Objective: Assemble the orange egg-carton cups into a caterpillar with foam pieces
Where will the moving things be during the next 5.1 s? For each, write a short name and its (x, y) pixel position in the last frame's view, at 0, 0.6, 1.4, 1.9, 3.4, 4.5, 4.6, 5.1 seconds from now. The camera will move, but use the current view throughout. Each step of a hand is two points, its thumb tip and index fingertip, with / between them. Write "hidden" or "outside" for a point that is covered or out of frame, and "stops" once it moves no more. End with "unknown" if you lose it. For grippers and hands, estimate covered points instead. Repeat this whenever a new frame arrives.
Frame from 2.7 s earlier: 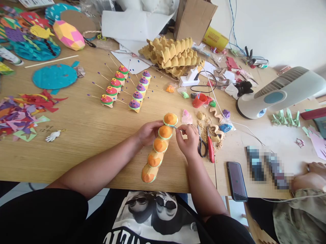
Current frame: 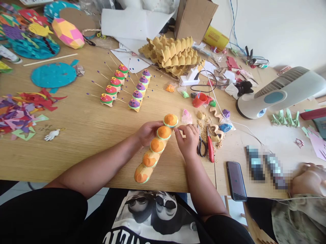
orange egg-carton caterpillar strip: (156, 146) (153, 147) (153, 147) (152, 147) (153, 147) (164, 149) stops
small blue sculpting tool: (176, 128) (177, 128) (177, 128) (176, 129) (187, 129) (190, 128) stops
left hand: (165, 124)/(167, 123) (164, 124)/(166, 125) (164, 125)/(165, 127) (164, 125)/(166, 127) (165, 125)/(167, 126) (169, 129)/(171, 127) (169, 129)/(171, 127) (170, 129)/(172, 130)
right hand: (175, 128)/(177, 132) (180, 127)/(180, 133) (180, 128)/(181, 132) (178, 129)/(179, 132) (181, 125)/(181, 134) (182, 123)/(183, 132) stops

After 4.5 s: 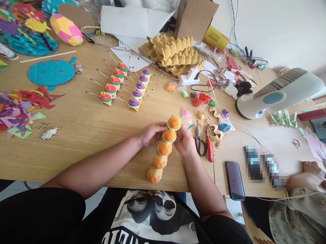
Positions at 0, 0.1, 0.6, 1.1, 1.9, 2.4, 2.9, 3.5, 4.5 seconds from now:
orange egg-carton caterpillar strip: (164, 148) (164, 148) (165, 149) (166, 148) (169, 150) (170, 151) stops

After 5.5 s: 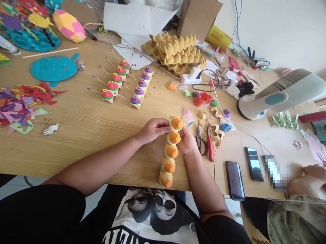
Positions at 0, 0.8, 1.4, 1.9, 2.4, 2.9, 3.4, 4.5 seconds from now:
orange egg-carton caterpillar strip: (171, 151) (172, 149) (168, 142) (166, 146) (167, 146) (166, 146) stops
small blue sculpting tool: (190, 124) (186, 122) (183, 121) (177, 125) stops
left hand: (174, 131)/(174, 129) (171, 125)/(176, 129) (168, 118)/(169, 123) (169, 120)/(171, 124) (169, 120)/(171, 124) (169, 120)/(171, 125) (167, 119)/(168, 123) (168, 120)/(168, 125)

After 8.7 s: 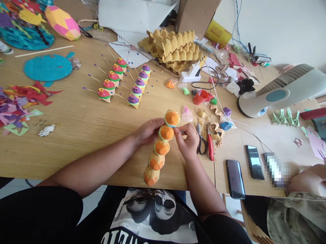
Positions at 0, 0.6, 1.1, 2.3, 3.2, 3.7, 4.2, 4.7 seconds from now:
orange egg-carton caterpillar strip: (162, 147) (161, 147) (161, 147) (162, 147) (156, 147) (155, 147) (152, 148) (152, 148)

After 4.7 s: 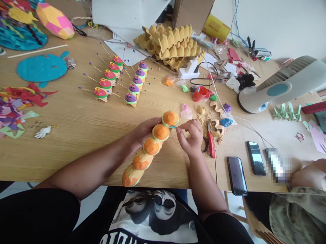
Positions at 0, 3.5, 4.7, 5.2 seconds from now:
orange egg-carton caterpillar strip: (151, 147) (146, 147) hidden (157, 143)

